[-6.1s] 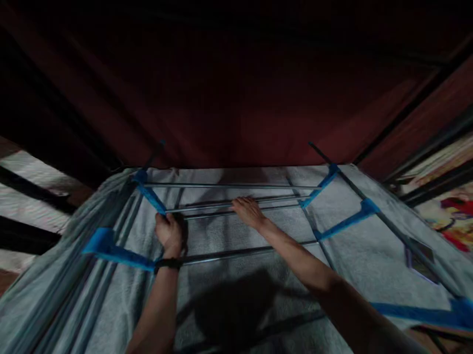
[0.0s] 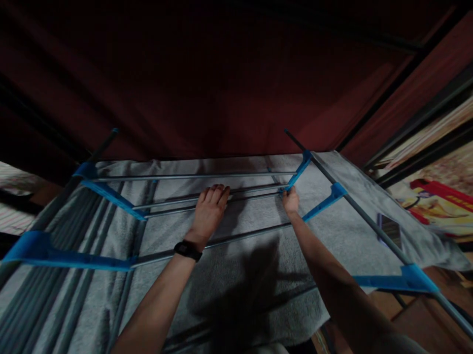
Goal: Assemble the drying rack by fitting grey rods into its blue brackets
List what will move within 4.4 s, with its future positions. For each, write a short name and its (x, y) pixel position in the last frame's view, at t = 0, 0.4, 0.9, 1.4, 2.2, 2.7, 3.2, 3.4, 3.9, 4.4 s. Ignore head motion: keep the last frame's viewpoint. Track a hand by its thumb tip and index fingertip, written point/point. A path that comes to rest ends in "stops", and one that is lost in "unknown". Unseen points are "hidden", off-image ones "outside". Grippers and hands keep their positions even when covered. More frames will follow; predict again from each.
drying rack frame with blue brackets: (222, 202) (227, 202) (229, 200) (230, 198) (231, 199) (230, 199) (231, 200) (229, 202) (218, 206) (218, 206)
left hand: (221, 202)/(230, 190) (241, 184)/(252, 173) (241, 177)/(250, 170) (244, 170)/(251, 163) (244, 171)/(252, 164) (243, 171)/(251, 163) (243, 171)/(251, 163) (243, 172)/(252, 163) (202, 198)/(203, 180) (200, 236)/(205, 232)

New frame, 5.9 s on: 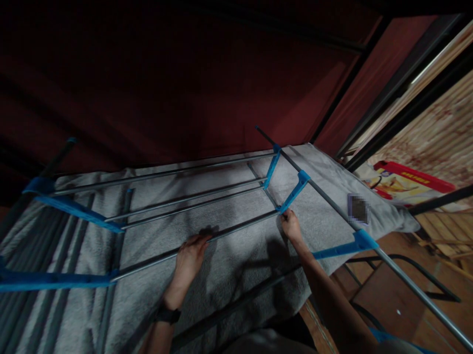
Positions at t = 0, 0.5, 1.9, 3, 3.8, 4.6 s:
left hand: (205, 243)/(211, 237) (204, 244)/(211, 237) (207, 244)/(211, 237) (209, 242)/(210, 238) (196, 211)/(200, 202) (226, 192)/(229, 185)

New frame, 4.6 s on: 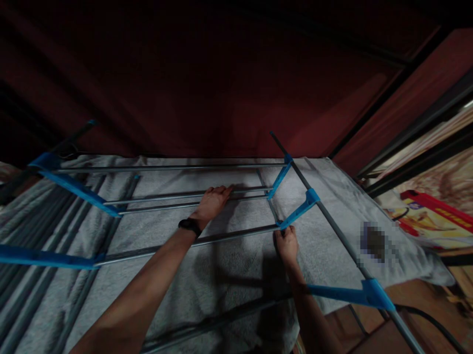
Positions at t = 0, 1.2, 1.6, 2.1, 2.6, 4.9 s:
left hand: (227, 197)/(232, 189) (241, 195)/(242, 192) (240, 195)/(243, 193) (240, 195)/(242, 195) (219, 200)/(220, 190) (124, 215)/(126, 213)

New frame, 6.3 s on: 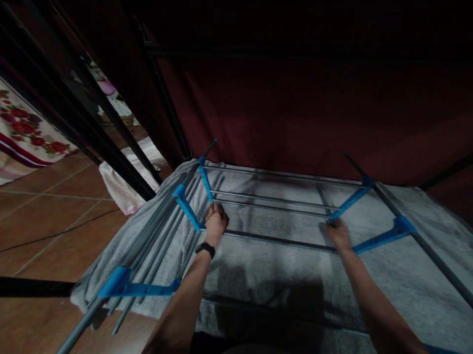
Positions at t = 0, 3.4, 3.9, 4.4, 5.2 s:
grey metal rod: hidden hidden hidden (234, 185) (264, 218)

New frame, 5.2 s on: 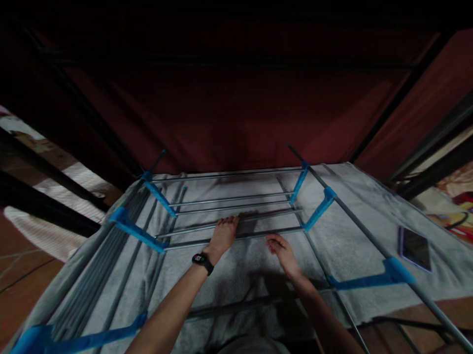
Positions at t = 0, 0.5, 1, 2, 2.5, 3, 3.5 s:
grey metal rod: (231, 220) (228, 216) (229, 210) (229, 199) stops
left hand: (229, 228)/(239, 219) (221, 225)/(233, 216) (239, 210)/(241, 205) (241, 198)/(243, 195) (241, 197)/(243, 195) stops
right hand: (269, 241)/(266, 239) (286, 210)/(286, 208) (285, 191)/(288, 193) unknown

